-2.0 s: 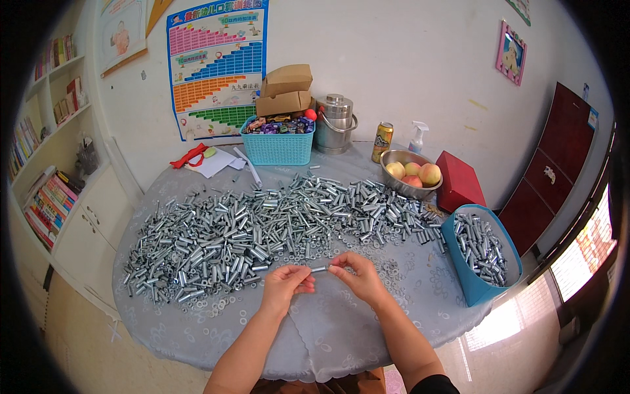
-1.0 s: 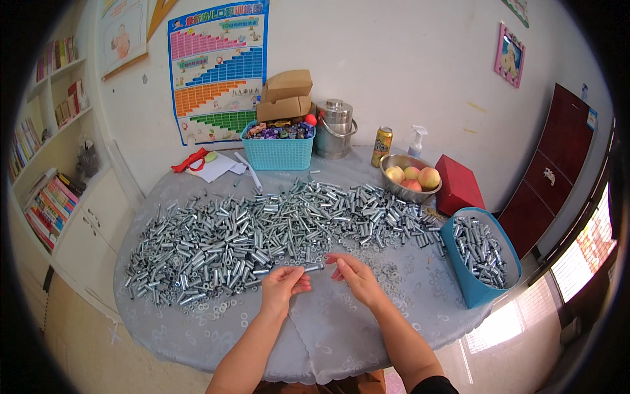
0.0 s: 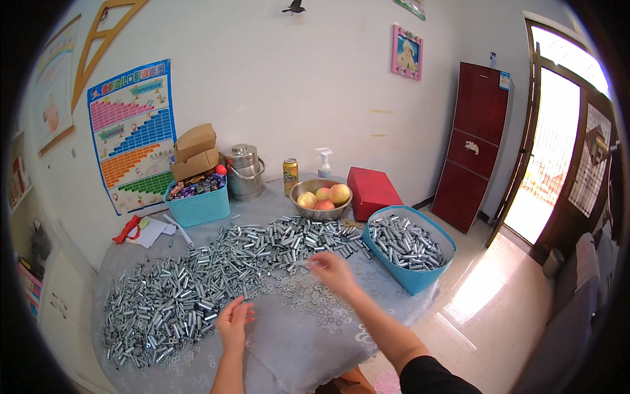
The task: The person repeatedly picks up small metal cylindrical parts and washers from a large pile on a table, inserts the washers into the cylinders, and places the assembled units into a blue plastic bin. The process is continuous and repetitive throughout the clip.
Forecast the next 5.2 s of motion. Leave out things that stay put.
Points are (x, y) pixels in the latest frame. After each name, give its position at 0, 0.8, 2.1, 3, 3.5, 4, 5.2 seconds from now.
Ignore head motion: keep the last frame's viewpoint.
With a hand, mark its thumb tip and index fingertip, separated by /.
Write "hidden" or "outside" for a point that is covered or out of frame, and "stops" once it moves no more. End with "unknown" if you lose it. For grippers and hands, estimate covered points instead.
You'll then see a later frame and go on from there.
metal cylinder sleeve: hidden hidden (213, 316) (256, 318) (252, 321) stops
left hand: (244, 306)/(243, 299) (220, 296)/(224, 292) (216, 323)/(213, 316) (265, 327)/(258, 312) (256, 325)/(251, 313) (248, 322)/(245, 313) (246, 321)/(243, 313)
right hand: (311, 267)/(313, 262) (336, 271)/(333, 267) (232, 289)/(230, 285) (263, 310)/(262, 300) (263, 317)/(260, 310) (318, 298)/(320, 292) (306, 298)/(305, 294)

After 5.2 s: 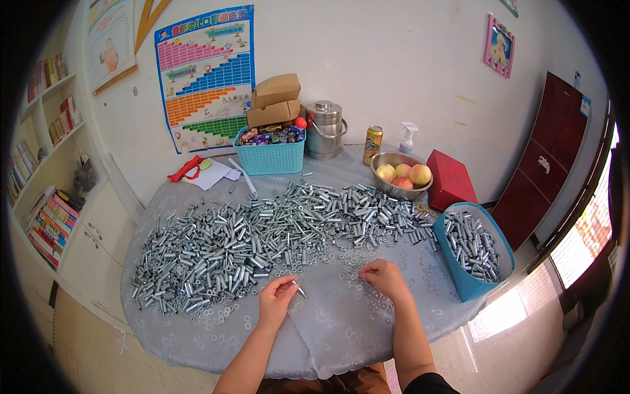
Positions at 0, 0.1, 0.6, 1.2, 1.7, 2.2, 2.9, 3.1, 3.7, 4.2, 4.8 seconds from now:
left hand: (296, 287)/(295, 278) (295, 287)/(295, 278) (295, 286)/(295, 278) (295, 286)/(295, 283) (293, 286)/(294, 284) (298, 289)/(299, 287) (294, 285)/(296, 284) (293, 285)/(295, 283) (297, 287)/(298, 286) (298, 290)/(300, 290) (295, 287)/(296, 286)
right hand: (363, 276)/(362, 271) (361, 279)/(360, 273) (358, 282)/(358, 277) (324, 285)/(327, 283) (320, 288)/(320, 285) (321, 290)/(321, 282) (333, 264)/(336, 258) (327, 263)/(333, 257) (324, 286)/(319, 277) (324, 288)/(323, 284) (327, 283)/(322, 288)

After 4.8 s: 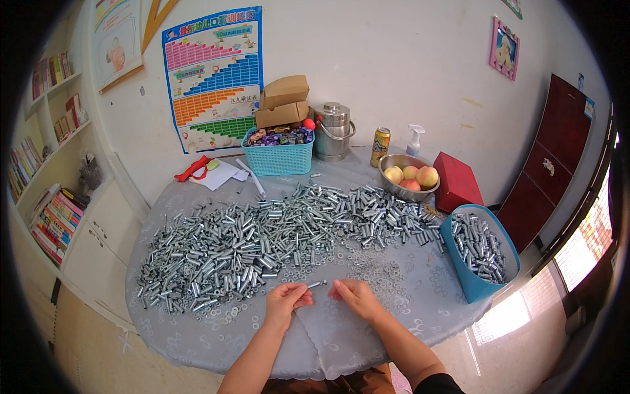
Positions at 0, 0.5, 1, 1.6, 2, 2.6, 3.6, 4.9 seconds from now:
metal cylinder sleeve: (315, 285) (317, 285) (353, 264) (472, 245) hidden hidden hidden hidden
metal cylinder sleeve: hidden hidden hidden hidden (256, 278) (272, 279) (309, 283) (304, 283)
metal threaded bolt: hidden hidden hidden hidden hidden (304, 269) (336, 268) hidden
left hand: (303, 288)/(305, 287) (305, 288)/(306, 287) (302, 286)/(305, 280) (272, 273)/(275, 270) (263, 273)/(262, 269) (280, 276)/(278, 273) (304, 288)/(304, 282) (307, 292)/(304, 278)
right hand: (336, 284)/(331, 289) (338, 281)/(330, 281) (359, 268)/(360, 260) (467, 245)/(469, 239) (320, 265)/(322, 260) (302, 274)/(307, 267) (337, 273)/(343, 260) (368, 262)/(369, 254)

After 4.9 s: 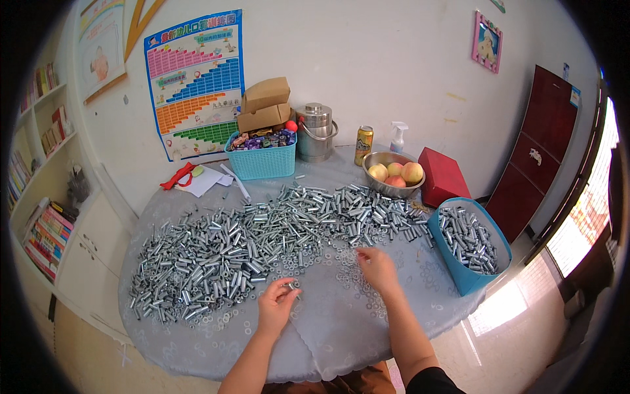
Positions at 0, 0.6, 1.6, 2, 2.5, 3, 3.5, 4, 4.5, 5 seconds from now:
left hand: (297, 294)/(292, 280) (286, 286)/(282, 285) (288, 287)/(288, 289) (288, 289)/(291, 286) (286, 289)/(287, 286) (287, 290)/(288, 287) (288, 290)/(290, 288) (283, 288)/(286, 287) (279, 286)/(283, 285) (276, 285)/(279, 284)
right hand: (356, 261)/(357, 253) (357, 268)/(359, 265) (308, 292)/(309, 284) (333, 270)/(332, 266) (342, 277)/(343, 273) (330, 275)/(330, 272) (312, 282)/(310, 275) (311, 286)/(304, 275) (312, 282)/(308, 273) (317, 291)/(316, 285)

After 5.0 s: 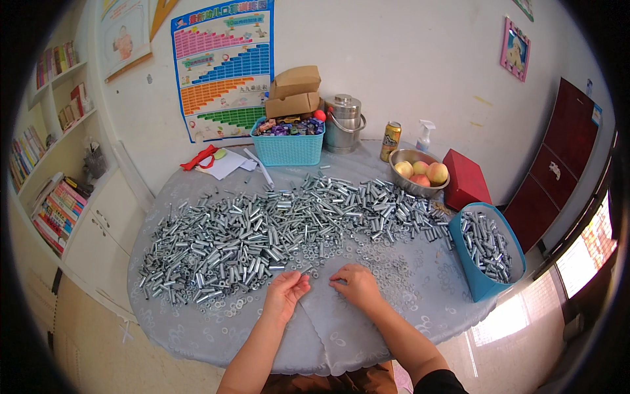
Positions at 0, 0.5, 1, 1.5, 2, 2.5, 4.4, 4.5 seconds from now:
metal cylinder sleeve: (305, 272) (317, 276) (308, 274) (313, 275) (316, 277) (324, 280) (493, 233) (493, 233)
left hand: (295, 274)/(298, 274) (304, 278)/(308, 278) (295, 274)/(299, 274) (299, 276)/(303, 276) (303, 278)/(306, 280) (309, 281)/(311, 281) (297, 272)/(299, 266) (297, 271)/(299, 266)
right hand: (335, 283)/(334, 277) (332, 275)/(329, 268) (321, 285)/(319, 274) (332, 276)/(332, 268) (333, 279)/(330, 268) (336, 277)/(335, 277) (492, 240)/(493, 236) (494, 243)/(495, 239)

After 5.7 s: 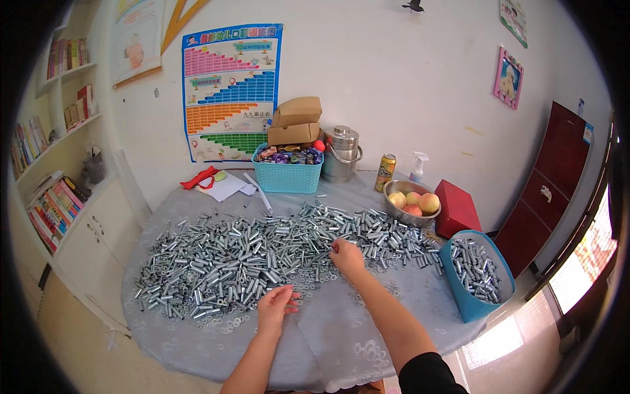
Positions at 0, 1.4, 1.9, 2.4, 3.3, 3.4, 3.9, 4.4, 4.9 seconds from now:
metal cylinder sleeve: (333, 243) (334, 287) (333, 289) (320, 298) (297, 288) (297, 288) (298, 288) (308, 295) (312, 300)
small metal washer: hidden hidden hidden hidden hidden hidden (309, 289) (327, 289) (324, 292)
left hand: (289, 291)/(292, 287) (294, 295)/(296, 293) (294, 296)/(297, 294) (307, 303)/(309, 301) (288, 291)/(290, 288) (288, 291)/(290, 289) (289, 292)/(291, 289) (299, 298)/(301, 296) (302, 301)/(305, 302)
right hand: (331, 253)/(335, 246) (336, 290)/(336, 283) (335, 292)/(335, 284) (322, 302)/(319, 293) (317, 298)/(312, 291) (316, 298)/(311, 290) (312, 299)/(311, 290) (331, 289)/(331, 286) (328, 295)/(326, 290)

